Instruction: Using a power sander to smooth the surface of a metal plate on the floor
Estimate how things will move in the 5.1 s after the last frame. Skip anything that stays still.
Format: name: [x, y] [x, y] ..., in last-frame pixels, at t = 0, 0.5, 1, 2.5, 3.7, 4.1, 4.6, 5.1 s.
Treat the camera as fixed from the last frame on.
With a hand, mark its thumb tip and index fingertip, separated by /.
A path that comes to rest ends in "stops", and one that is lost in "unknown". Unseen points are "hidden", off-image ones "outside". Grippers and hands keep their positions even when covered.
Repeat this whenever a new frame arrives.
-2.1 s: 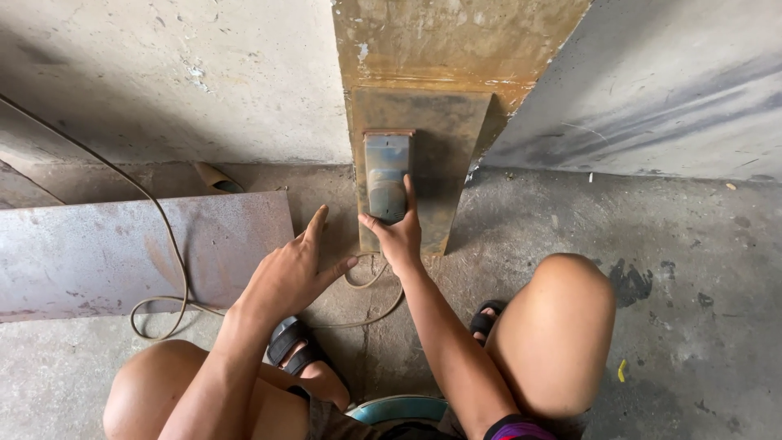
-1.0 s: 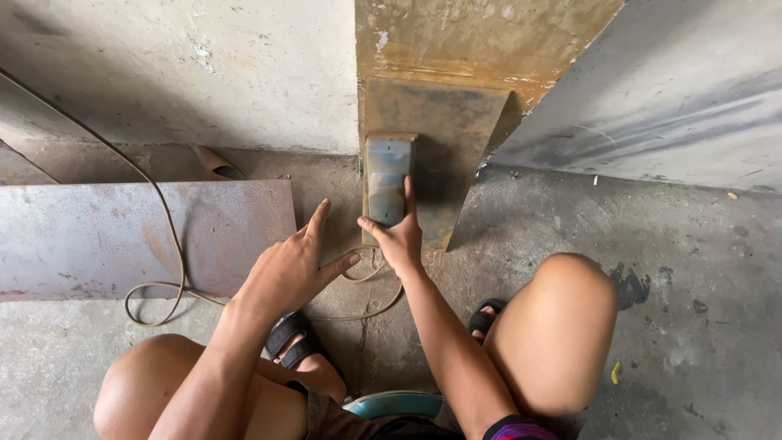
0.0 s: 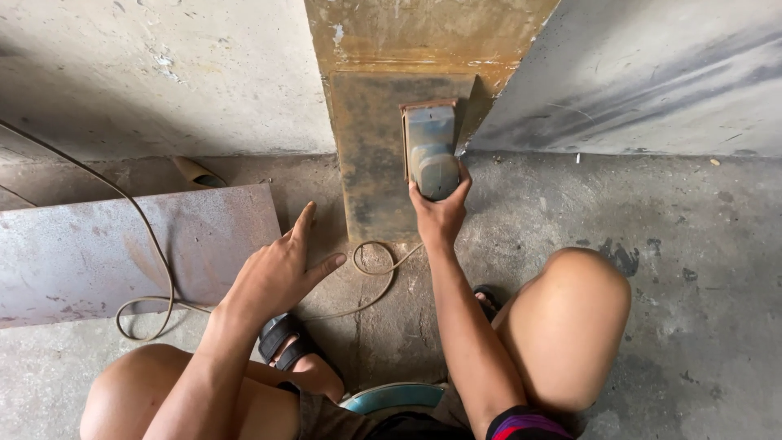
grey-blue corded power sander: [431, 150] [434, 180] [424, 187] [433, 174] [427, 169] [417, 162] [422, 153] [386, 158]
right hand: [411, 184]/[456, 166] [413, 204]/[453, 198] [401, 211]/[442, 203] [410, 199]/[453, 194] [404, 201]/[446, 186] [404, 199]/[443, 172] [396, 186]/[443, 171] [362, 192]/[406, 178]

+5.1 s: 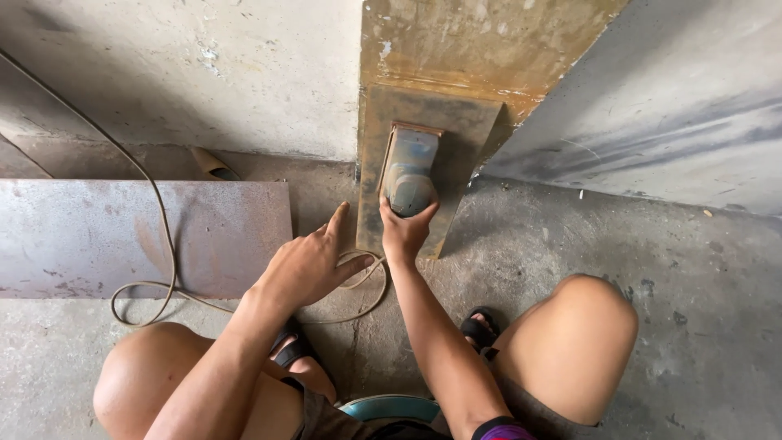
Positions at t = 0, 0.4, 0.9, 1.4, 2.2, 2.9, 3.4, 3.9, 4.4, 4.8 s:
grey-blue corded power sander: [409, 169] [394, 165] [402, 158] [402, 154] [416, 173] [412, 190] [524, 261] [531, 309] [535, 317] [533, 321]
small rusty metal plate: [445, 161] [445, 161] [445, 161] [445, 161] [445, 161] [445, 161] [445, 161] [441, 152] [451, 176] [363, 209]
left hand: [370, 261]/[342, 207] [360, 267]/[333, 209] [363, 275]/[338, 215] [362, 277]/[335, 220] [375, 262]/[349, 211] [379, 252]/[350, 202] [353, 227]/[328, 227] [376, 207]/[365, 210] [365, 233]/[352, 244] [354, 159]/[357, 162]
right hand: [383, 198]/[425, 190] [370, 196]/[415, 176] [376, 185]/[423, 171] [374, 182]/[424, 165] [390, 196]/[437, 188] [386, 213]/[431, 205] [537, 295]/[572, 280] [567, 336]/[592, 320] [569, 348]/[550, 324] [562, 353]/[529, 343]

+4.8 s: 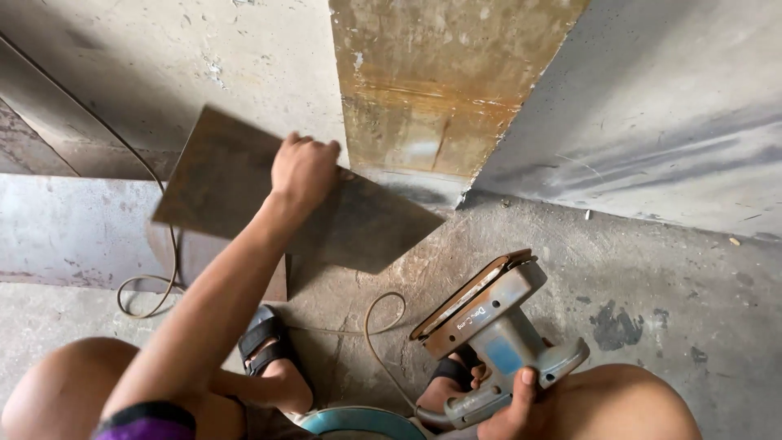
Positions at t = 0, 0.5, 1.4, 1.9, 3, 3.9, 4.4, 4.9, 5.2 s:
grey-blue corded power sander: [499, 335] [502, 336] [490, 337] [489, 335] [462, 325] [467, 322] [463, 334] [466, 317] [456, 265]
small rusty metal plate: [299, 202] [374, 203] [389, 195] [379, 211] [369, 191] [406, 174] [398, 191] [390, 207] [390, 207]
left hand: [325, 164]/[329, 167] [441, 218]/[444, 213] [439, 234]/[441, 224] [453, 209]/[517, 226] [392, 163]/[363, 149] [438, 128]/[419, 116] unknown
right hand: [524, 371]/[495, 360] [530, 369]/[552, 356] [515, 370]/[538, 346] [516, 368]/[540, 345] [488, 349]/[520, 325] [492, 350]/[521, 331] [490, 359]/[517, 339] [472, 346]/[509, 339] [449, 291]/[503, 286]

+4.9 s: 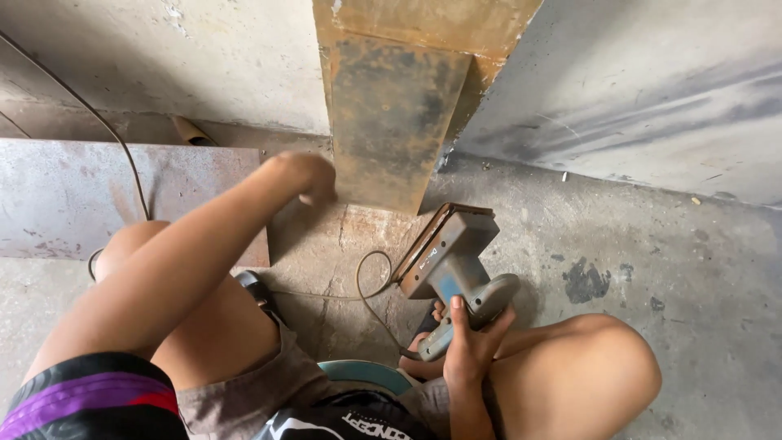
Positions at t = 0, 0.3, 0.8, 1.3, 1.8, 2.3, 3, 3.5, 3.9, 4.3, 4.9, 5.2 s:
grey-blue corded power sander: [455, 271] [446, 222] [413, 166] [403, 138] [413, 121] [411, 103] [412, 102] [404, 98] [401, 102] [401, 100] [402, 96] [394, 95]
left hand: [320, 205]/[308, 207] [412, 335]/[408, 285] [413, 250]/[397, 229] [354, 178]/[357, 160] [377, 164]/[371, 139] [367, 145]/[361, 120] [368, 141]/[361, 118] [359, 137]/[352, 114] [355, 140]/[350, 118] [357, 138]/[352, 115] [357, 134]/[350, 111] [350, 134]/[343, 111]
right hand: [462, 298]/[495, 291] [439, 247]/[491, 241] [416, 172]/[471, 168] [437, 147]/[438, 163] [465, 130]/[454, 149] [459, 122]/[447, 136] [455, 121]/[446, 136] [444, 119]/[435, 134] [441, 121]/[432, 135] [441, 119]/[433, 134] [442, 115]/[433, 130] [435, 116]/[426, 130]

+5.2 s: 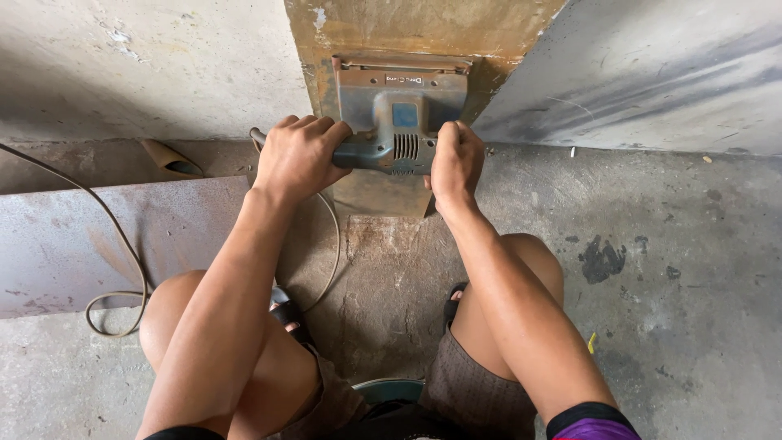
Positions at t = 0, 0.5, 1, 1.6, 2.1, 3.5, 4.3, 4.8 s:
right hand: [448, 134]/[439, 151] [462, 135]/[453, 151] [454, 134]/[445, 151] [457, 133]/[449, 147] [452, 135]/[443, 150] [448, 131]/[441, 147] [439, 133]/[432, 146] [433, 127]/[426, 142]

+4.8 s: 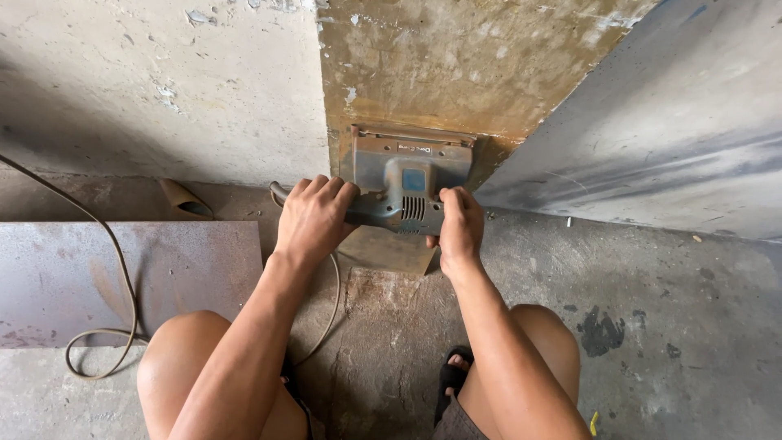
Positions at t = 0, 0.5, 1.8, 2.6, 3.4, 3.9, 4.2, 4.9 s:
grey-blue corded power sander: [408, 178] [409, 177] [409, 177] [394, 175] [392, 185] [392, 192] [390, 195] [387, 201]
left hand: [354, 220]/[349, 197] [357, 212]/[351, 195] [359, 206]/[351, 195] [342, 203]/[336, 192] [338, 218]/[337, 202] [337, 223]/[338, 208] [336, 224]/[336, 212] [334, 228]/[336, 217]
right hand: [446, 194]/[438, 206] [451, 193]/[443, 205] [452, 190]/[444, 204] [434, 190]/[426, 203] [428, 205]/[420, 214] [422, 214]/[414, 221] [419, 215]/[412, 224] [415, 220]/[408, 226]

